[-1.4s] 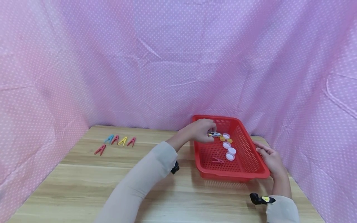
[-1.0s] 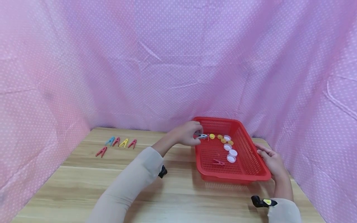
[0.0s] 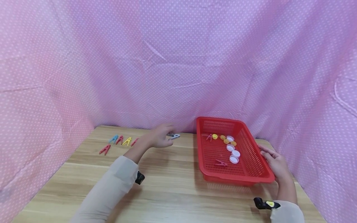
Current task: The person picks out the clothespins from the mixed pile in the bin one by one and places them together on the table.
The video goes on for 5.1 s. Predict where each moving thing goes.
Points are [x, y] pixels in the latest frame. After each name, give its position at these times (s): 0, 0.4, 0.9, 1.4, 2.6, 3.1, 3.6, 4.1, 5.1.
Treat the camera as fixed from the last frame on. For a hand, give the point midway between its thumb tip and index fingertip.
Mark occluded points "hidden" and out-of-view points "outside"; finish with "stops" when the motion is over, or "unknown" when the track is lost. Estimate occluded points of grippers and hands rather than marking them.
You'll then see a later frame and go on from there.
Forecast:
grey clothespin: [175, 136] [160, 138] [141, 142] [125, 144] [116, 147] stops
left hand: [171, 139] [156, 140] [136, 145] [121, 147] [113, 151] [114, 152] [113, 154] [113, 153] [140, 143]

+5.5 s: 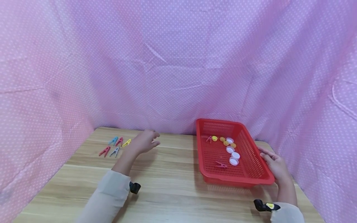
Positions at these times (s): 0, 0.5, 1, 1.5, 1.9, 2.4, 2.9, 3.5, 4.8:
red clothespin: [221, 165] [221, 165] [221, 165] [221, 165] [221, 165] [221, 165] [222, 165] [224, 162] [208, 140]
left hand: [157, 141] [179, 141] [200, 148] [217, 158] [222, 164] [224, 168] [221, 168] [223, 165] [208, 145]

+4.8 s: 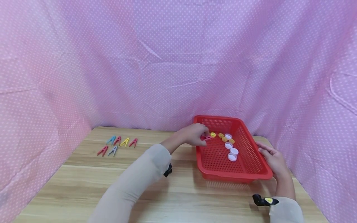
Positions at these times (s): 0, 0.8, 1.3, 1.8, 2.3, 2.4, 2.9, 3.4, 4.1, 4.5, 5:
red clothespin: [206, 138] [180, 134] [162, 138] [144, 143] [129, 149] [127, 149] [120, 148] stops
left hand: [206, 142] [177, 138] [160, 141] [141, 147] [127, 152] [125, 152] [118, 153] stops

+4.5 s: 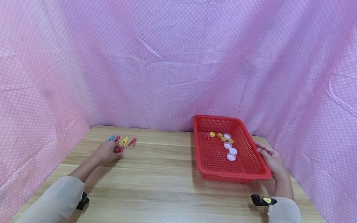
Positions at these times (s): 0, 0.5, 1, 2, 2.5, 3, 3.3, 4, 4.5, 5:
left hand: [118, 155] [117, 155] [122, 144] [160, 126] [182, 123] [199, 126] [205, 128] [211, 130] [210, 133] [209, 136]

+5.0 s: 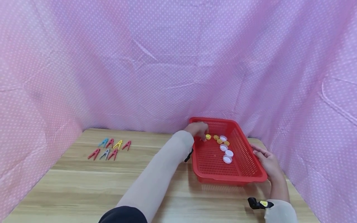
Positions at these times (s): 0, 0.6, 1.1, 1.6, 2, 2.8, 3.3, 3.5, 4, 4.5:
red clothespin: [202, 138] [204, 140] [208, 143] [209, 144] [211, 144] [213, 141] [210, 137] [210, 134] [206, 135] [196, 139]
left hand: [205, 138] [203, 143] [207, 148] [208, 151] [209, 150] [212, 147] [209, 141] [207, 138] [203, 138] [192, 143]

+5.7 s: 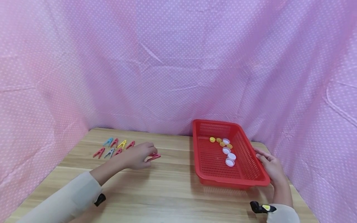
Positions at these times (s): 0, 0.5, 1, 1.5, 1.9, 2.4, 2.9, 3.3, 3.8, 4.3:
red clothespin: [154, 157] [138, 158] [125, 156] [124, 155] stops
left hand: [151, 160] [135, 161] [123, 159] [123, 158] [123, 158] [125, 159] stops

